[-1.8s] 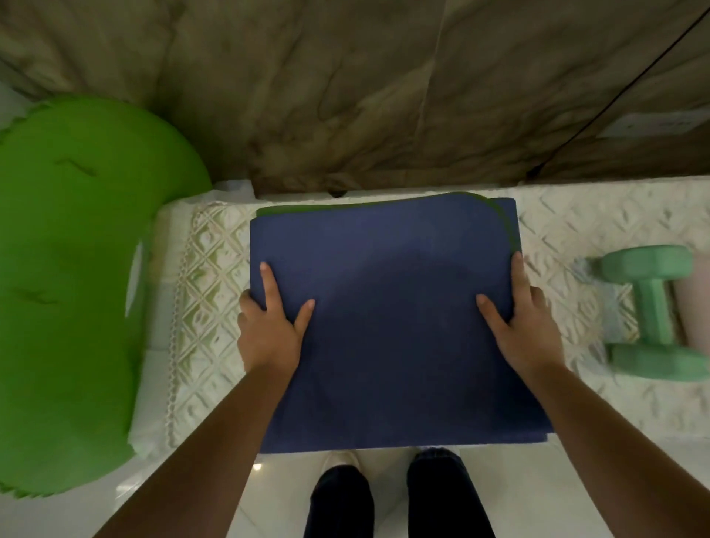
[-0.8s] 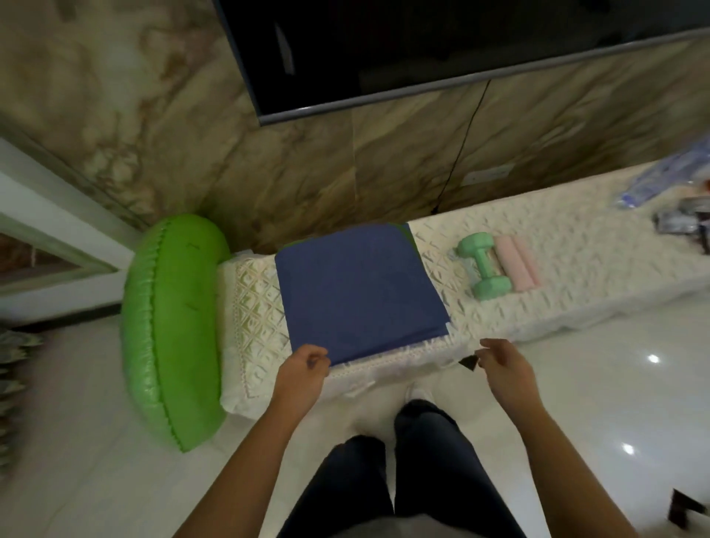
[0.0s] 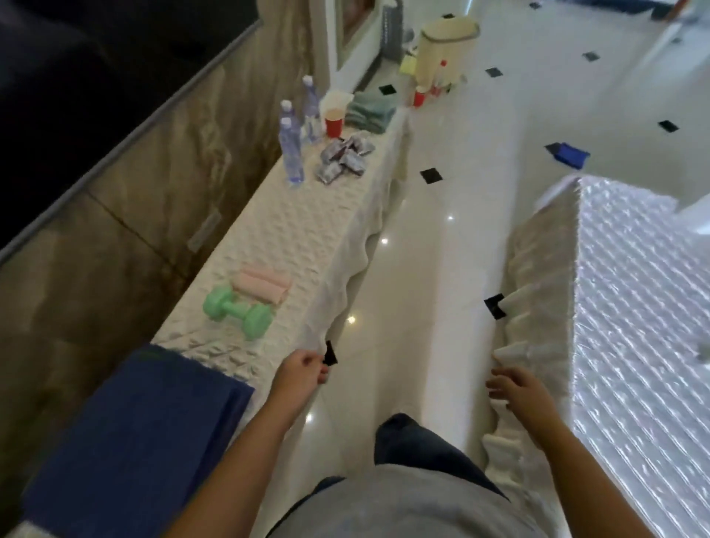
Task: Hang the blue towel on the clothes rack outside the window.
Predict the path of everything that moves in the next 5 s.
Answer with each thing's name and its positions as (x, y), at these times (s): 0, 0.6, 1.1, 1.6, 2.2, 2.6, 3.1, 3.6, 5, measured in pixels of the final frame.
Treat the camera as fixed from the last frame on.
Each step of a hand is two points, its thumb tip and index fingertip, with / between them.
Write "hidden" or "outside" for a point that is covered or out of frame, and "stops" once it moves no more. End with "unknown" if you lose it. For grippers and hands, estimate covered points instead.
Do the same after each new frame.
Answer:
blue towel: (570, 155) (570, 155) (570, 155) (570, 155) (570, 155) (570, 155) (566, 154) (571, 124) outside
left hand: (315, 357)/(326, 358) (427, 221)/(427, 231) (469, 114)/(468, 122) (542, 48)/(541, 56) (563, 60)/(560, 67) (560, 120)/(559, 123) (561, 151)/(558, 147) (561, 119)/(563, 119) outside
right hand: (497, 381)/(488, 374) (581, 312)/(575, 311) (604, 138)/(597, 141) (637, 101)/(630, 105) (617, 97)/(611, 102) (586, 139)/(586, 145) (571, 157)/(575, 163) (578, 128)/(580, 127) outside

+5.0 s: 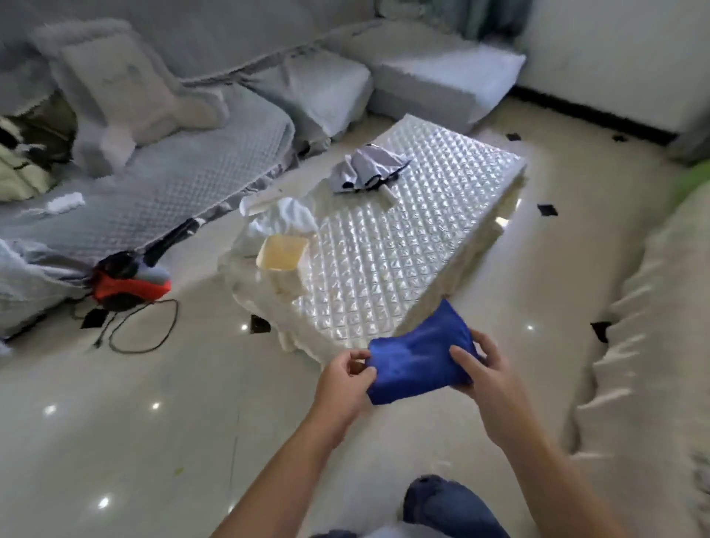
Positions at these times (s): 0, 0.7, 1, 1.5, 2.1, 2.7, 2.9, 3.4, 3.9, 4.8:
blue towel: (419, 358) (695, 265) (659, 189) (682, 103) (636, 33) (641, 0) outside outside outside outside
left hand: (372, 371)/(375, 357) (651, 245)/(656, 240) (629, 177)/(638, 169) (658, 96)/(660, 93) (615, 35)/(616, 34) outside outside outside outside outside
right hand: (449, 349)/(451, 331) outside (687, 197)/(684, 193) (706, 110)/(706, 107) (651, 34)/(653, 26) (654, 1)/outside outside outside outside outside

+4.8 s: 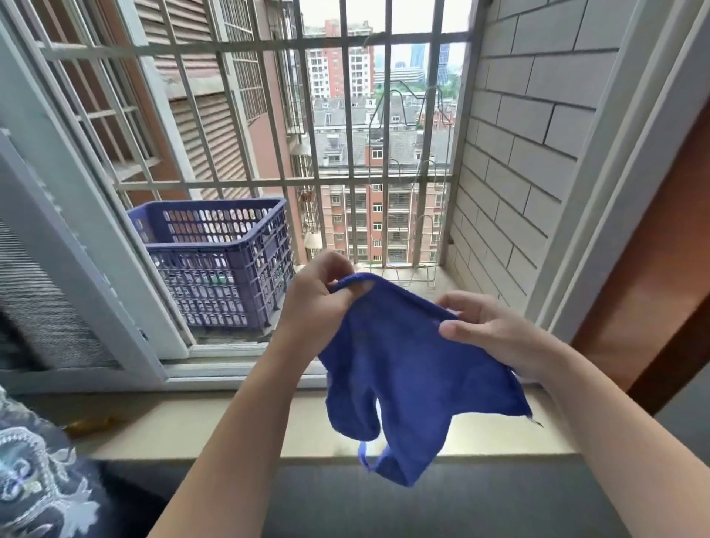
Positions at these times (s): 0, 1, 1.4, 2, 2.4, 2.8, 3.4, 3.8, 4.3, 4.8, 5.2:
blue towel: (408, 366) (410, 293) (386, 219) (401, 176) (409, 164) (405, 177) (407, 177) (406, 173) (410, 160) (411, 175) (409, 170)
left hand: (367, 279)/(353, 284) (354, 252)/(348, 246) (354, 199)/(348, 202) (357, 153)/(357, 156) (371, 136)/(366, 147) (365, 155)/(366, 157) (394, 167)/(388, 163) (388, 153)/(387, 154) (386, 138)/(385, 141) (395, 158)/(396, 163) (381, 170)/(378, 162)
right hand: (435, 331)/(417, 327) (433, 259)/(440, 255) (433, 207)/(445, 202) (451, 152)/(450, 152) (455, 138)/(454, 134) (445, 154)/(442, 153) (432, 165)/(429, 161) (435, 158)/(435, 155) (439, 141)/(436, 141) (430, 163)/(426, 162) (441, 170)/(441, 162)

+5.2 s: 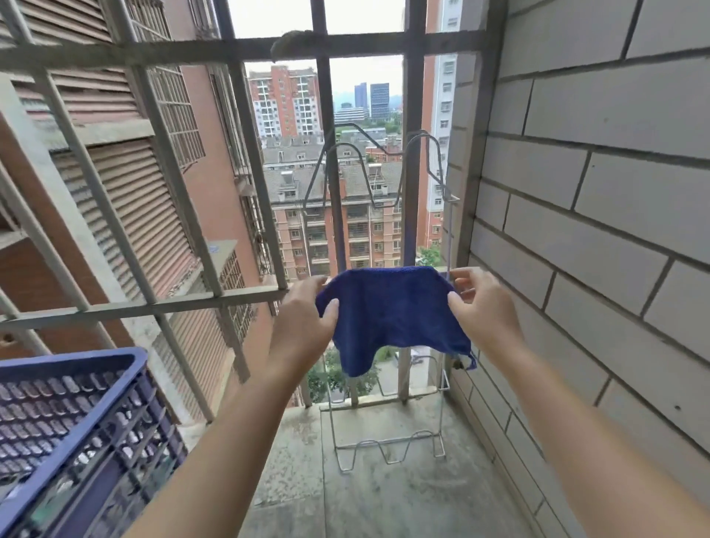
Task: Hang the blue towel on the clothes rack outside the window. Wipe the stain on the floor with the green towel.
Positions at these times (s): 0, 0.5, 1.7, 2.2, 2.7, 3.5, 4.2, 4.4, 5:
blue towel: (395, 313) (393, 351) hidden hidden hidden hidden hidden hidden hidden
left hand: (334, 298)/(327, 277) outside unknown
right hand: (454, 289)/(449, 271) outside unknown

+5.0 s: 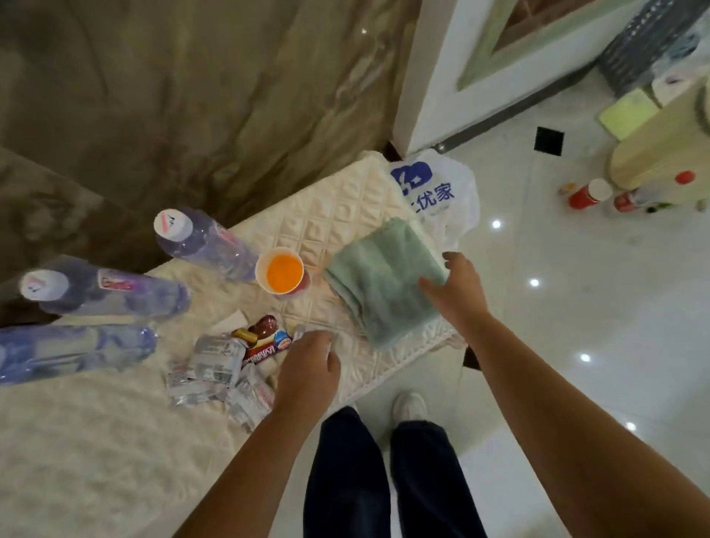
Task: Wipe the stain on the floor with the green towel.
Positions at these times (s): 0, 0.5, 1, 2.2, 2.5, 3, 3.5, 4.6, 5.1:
green towel: (386, 281) (399, 278) (397, 266) outside outside outside outside outside outside
left hand: (331, 348)/(333, 333) (357, 378)/(340, 335) (356, 377)/(340, 329) (440, 456)/(431, 397) outside/(556, 528) outside outside outside outside
right hand: (417, 279)/(443, 255) (420, 270)/(435, 261) (392, 270)/(396, 268) outside outside outside outside outside outside

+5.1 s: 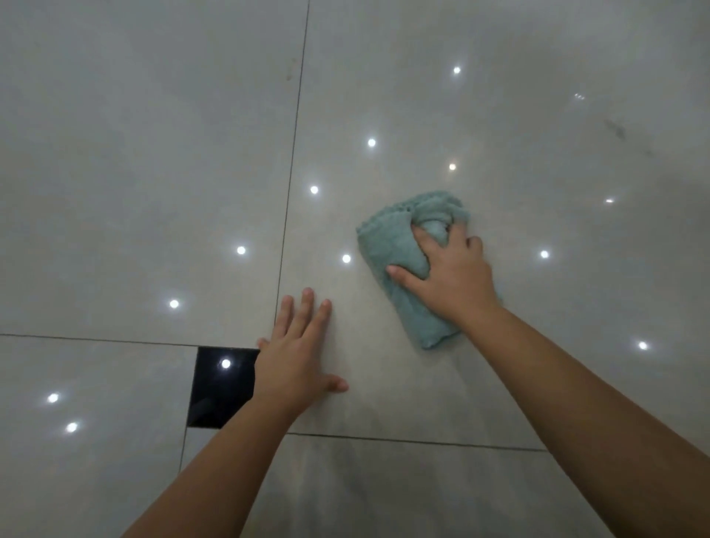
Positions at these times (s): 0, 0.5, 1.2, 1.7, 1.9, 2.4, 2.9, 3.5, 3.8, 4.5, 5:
green towel: (423, 266) (440, 244) (426, 257) (508, 321) (453, 358) (412, 344) (334, 336) (307, 305) (445, 273) (341, 316) (354, 456)
left hand: (348, 379)/(323, 293) (348, 379)/(324, 293) (349, 377)/(325, 291) (349, 378)/(323, 291) (349, 377)/(323, 291) (345, 380)/(318, 295) (286, 388)/(241, 321) (283, 387)/(240, 320) (282, 385)/(241, 319) (180, 492)/(134, 438) outside/(168, 494)
right hand: (388, 268)/(411, 218) (407, 247)/(434, 220) (392, 270)/(411, 241) (472, 318)/(501, 293) (422, 360)/(443, 321) (378, 355)/(392, 309) (302, 348)/(321, 305) (271, 324)/(293, 286) (410, 275)/(440, 249) (306, 335)/(331, 297) (323, 458)/(346, 400)

